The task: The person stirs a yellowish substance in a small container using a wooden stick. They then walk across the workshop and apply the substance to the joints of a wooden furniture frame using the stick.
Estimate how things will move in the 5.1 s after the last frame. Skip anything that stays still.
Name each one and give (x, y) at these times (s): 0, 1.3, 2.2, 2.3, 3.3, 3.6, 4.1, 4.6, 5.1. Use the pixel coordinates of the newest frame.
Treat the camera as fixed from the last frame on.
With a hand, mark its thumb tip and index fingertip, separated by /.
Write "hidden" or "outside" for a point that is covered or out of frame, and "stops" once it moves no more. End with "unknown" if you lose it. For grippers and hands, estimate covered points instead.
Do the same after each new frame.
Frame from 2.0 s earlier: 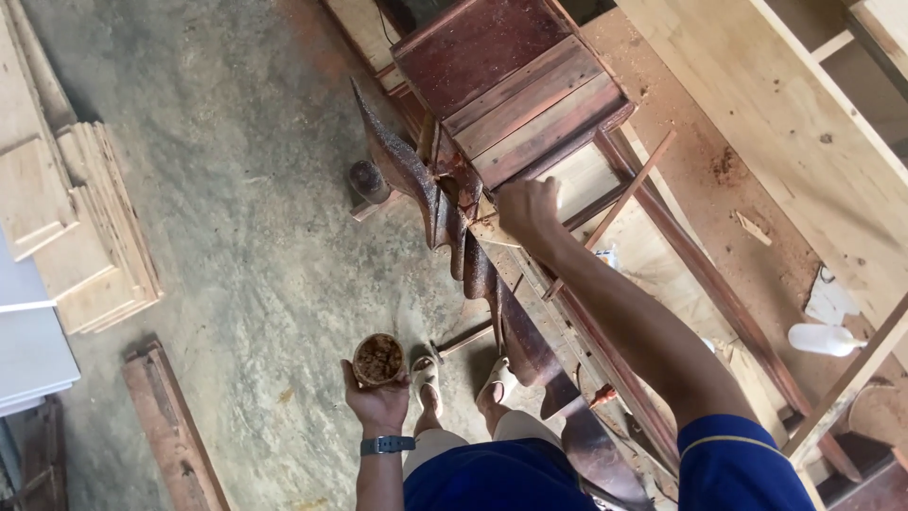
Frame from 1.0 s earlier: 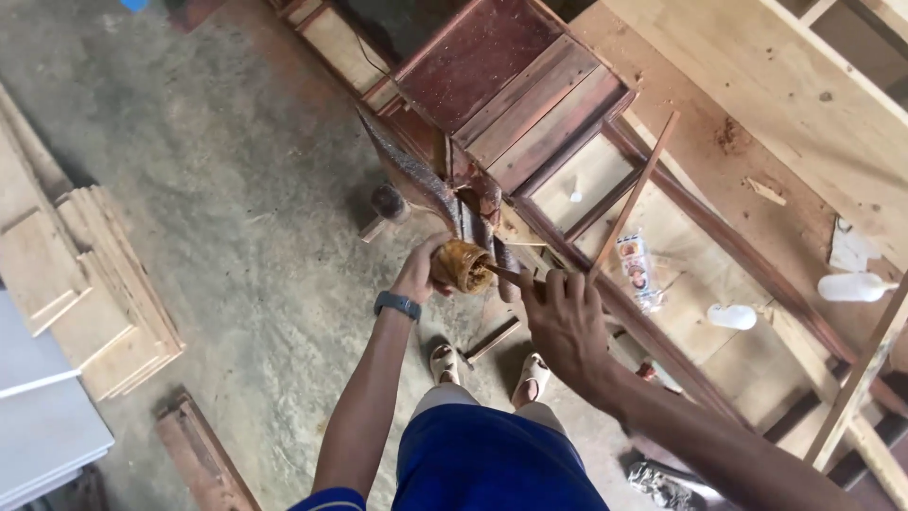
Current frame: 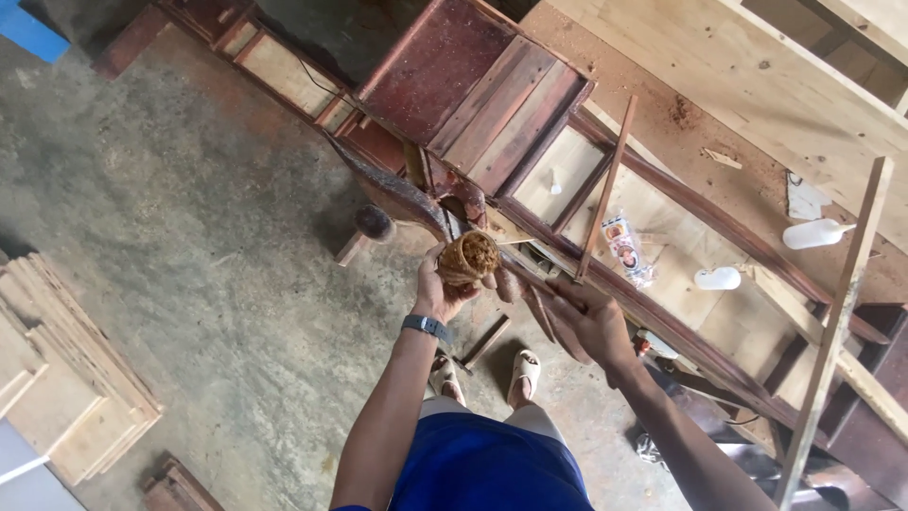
small yellow jar of wood filler: (468, 260) (384, 315) (379, 342) (382, 357) (443, 426) (444, 429) (450, 432) (449, 418) (436, 420)
wooden applicator stick: (546, 288) (493, 247) (546, 223) (533, 212) (508, 184) (509, 199) (496, 202) (555, 209) (523, 239)
left hand: (446, 237)/(470, 253) (360, 312)/(382, 320) (355, 343)/(376, 348) (358, 362)/(384, 356) (424, 440)/(448, 425) (425, 445)/(450, 430) (432, 449)/(455, 432) (428, 430)/(450, 416) (413, 428)/(436, 413)
right hand: (545, 302)/(544, 281) (477, 270)/(491, 266) (556, 224)/(559, 218) (548, 198)/(553, 204) (517, 163)/(522, 169) (510, 186)/(515, 181) (497, 186)/(513, 191) (577, 199)/(580, 217) (549, 271)/(528, 233)

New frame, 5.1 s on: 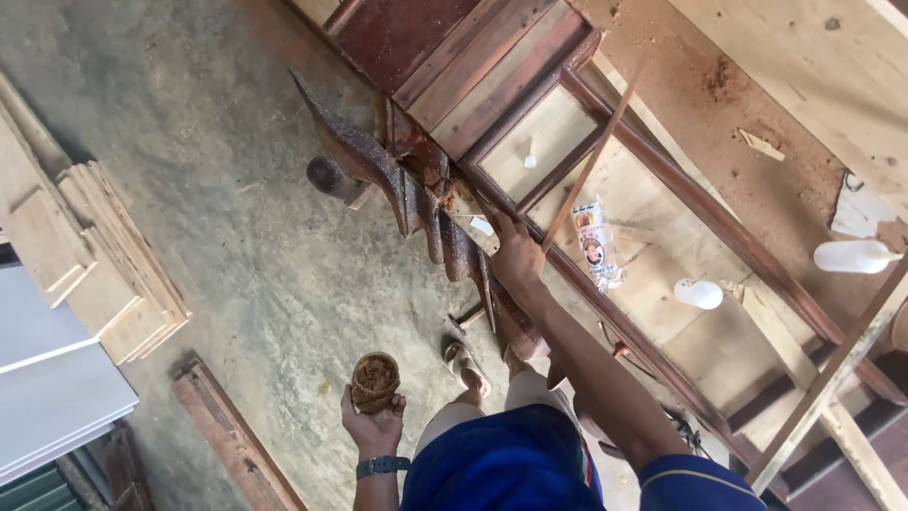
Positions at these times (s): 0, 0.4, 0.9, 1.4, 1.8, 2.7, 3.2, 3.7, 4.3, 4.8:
small yellow jar of wood filler: (375, 382) (372, 392) (367, 394) (382, 383) (397, 373) (387, 395) (390, 408) stops
wooden applicator stick: (490, 214) (484, 218) (475, 210) (472, 214) (464, 210) (458, 168) hidden hidden hidden (412, 146)
left hand: (348, 386)/(378, 376) (345, 394)/(378, 383) (342, 399)/(374, 388) (357, 387)/(387, 379) (371, 376)/(398, 367) (362, 402)/(391, 392) (367, 417)/(398, 407) (366, 411)/(398, 400) stops
right hand: (511, 254)/(496, 208) (500, 244)/(486, 202) (494, 235)/(474, 199) (486, 239)/(465, 200) (487, 243)/(462, 202) (484, 156)/(487, 177) (444, 133)/(458, 156) (441, 135)/(450, 163) (426, 163)/(450, 172) (442, 145)/(464, 169)

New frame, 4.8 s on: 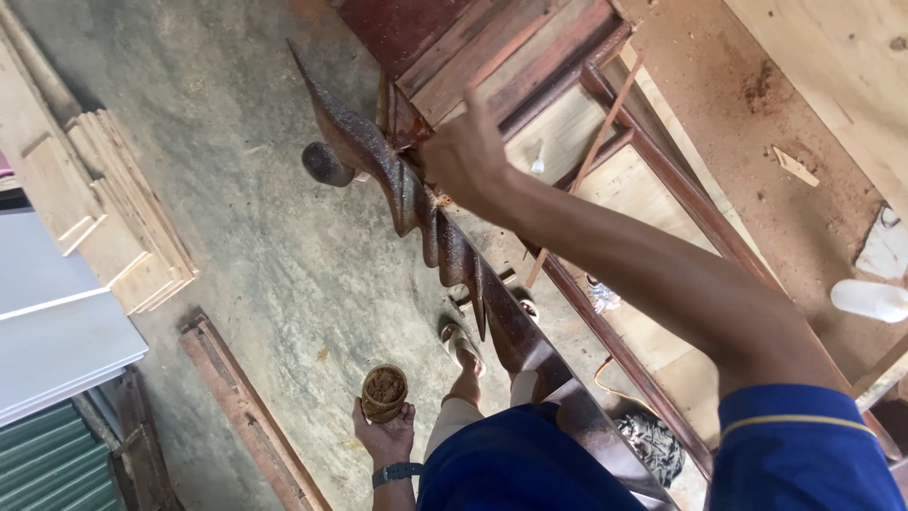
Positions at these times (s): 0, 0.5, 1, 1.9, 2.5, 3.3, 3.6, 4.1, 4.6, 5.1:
small yellow jar of wood filler: (383, 393) (385, 398) (385, 391) (387, 393) (385, 382) (383, 384) (385, 385) (376, 367) (299, 290) (249, 223)
wooden applicator stick: (413, 148) hidden hidden hidden (483, 185) (467, 164) (478, 172) (497, 183) (462, 177) (437, 162)
left hand: (358, 399)/(390, 388) (359, 406)/(391, 393) (358, 397)/(391, 386) (361, 401)/(393, 389) (360, 391)/(390, 379) (357, 391)/(389, 380) (359, 392)/(390, 381) (350, 370)/(381, 358) (269, 281)/(303, 275) (217, 208)/(251, 212)
right hand: (445, 146)/(467, 177) (433, 168)/(459, 179) (472, 131)/(475, 172) (457, 140)/(473, 171) (511, 169)/(516, 189) (486, 136)/(496, 170) (465, 148)/(477, 177) (520, 186)/(521, 202) (475, 196)/(482, 200) (454, 184)/(460, 172)

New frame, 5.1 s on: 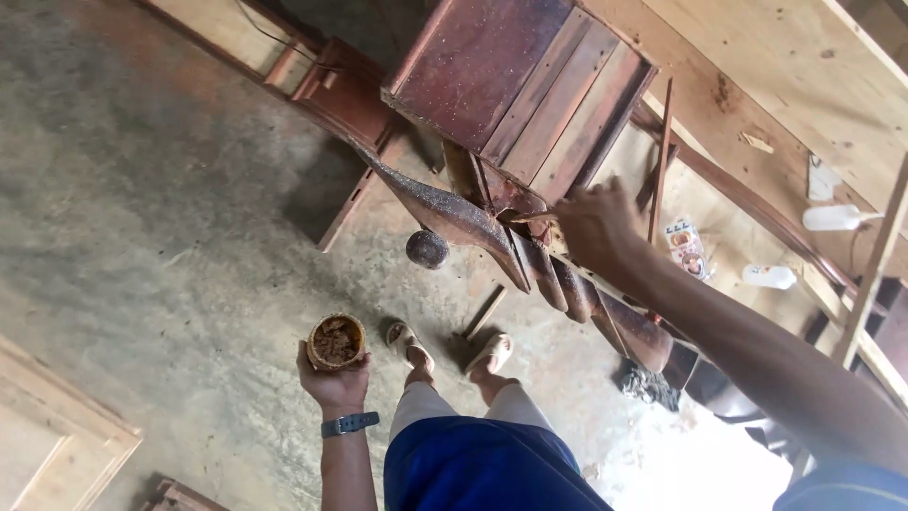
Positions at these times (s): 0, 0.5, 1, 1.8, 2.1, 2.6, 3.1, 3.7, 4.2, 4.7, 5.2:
small yellow jar of wood filler: (336, 343) (346, 339) (407, 289) (501, 221) (509, 206) (514, 210) (504, 208) (505, 206) (507, 203) (499, 193) (438, 195)
wooden applicator stick: (539, 216) (511, 216) (584, 231) (534, 274) (550, 245) (529, 241) (521, 241) (536, 230) (531, 240) (528, 249) (513, 220)
left hand: (299, 341)/(329, 331) (314, 335)/(342, 329) (370, 275)/(396, 265) (523, 191)/(504, 198) (540, 177)/(509, 192) (548, 183)/(511, 187) (534, 188)/(492, 186) (546, 185)/(498, 180) (536, 188)/(493, 190) (520, 162)/(487, 176) (434, 152)/(430, 188)
right hand: (567, 231)/(569, 219) (545, 233)/(552, 247) (603, 269)/(601, 246) (540, 296)/(536, 269) (545, 256)/(548, 246) (535, 245)/(527, 242) (533, 251)/(524, 252) (540, 247)/(532, 243) (538, 263)/(532, 262) (539, 269)/(531, 266) (530, 234)/(527, 240)

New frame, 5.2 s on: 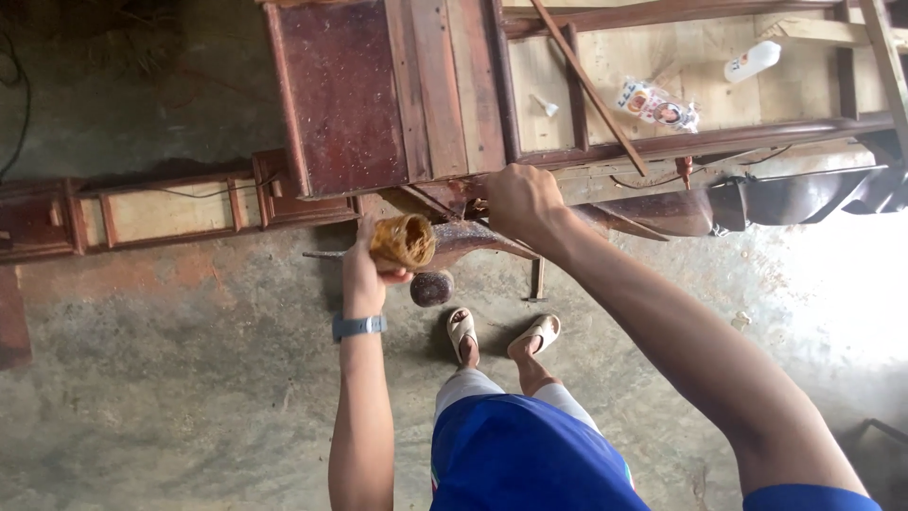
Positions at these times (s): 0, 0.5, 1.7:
small yellow jar of wood filler: (403, 241) (383, 283) (381, 304)
left hand: (371, 216)/(394, 239) (344, 261)/(376, 277) (339, 297)/(377, 292)
right hand: (503, 206)/(505, 211) (513, 210)/(515, 213) (511, 187)/(516, 189)

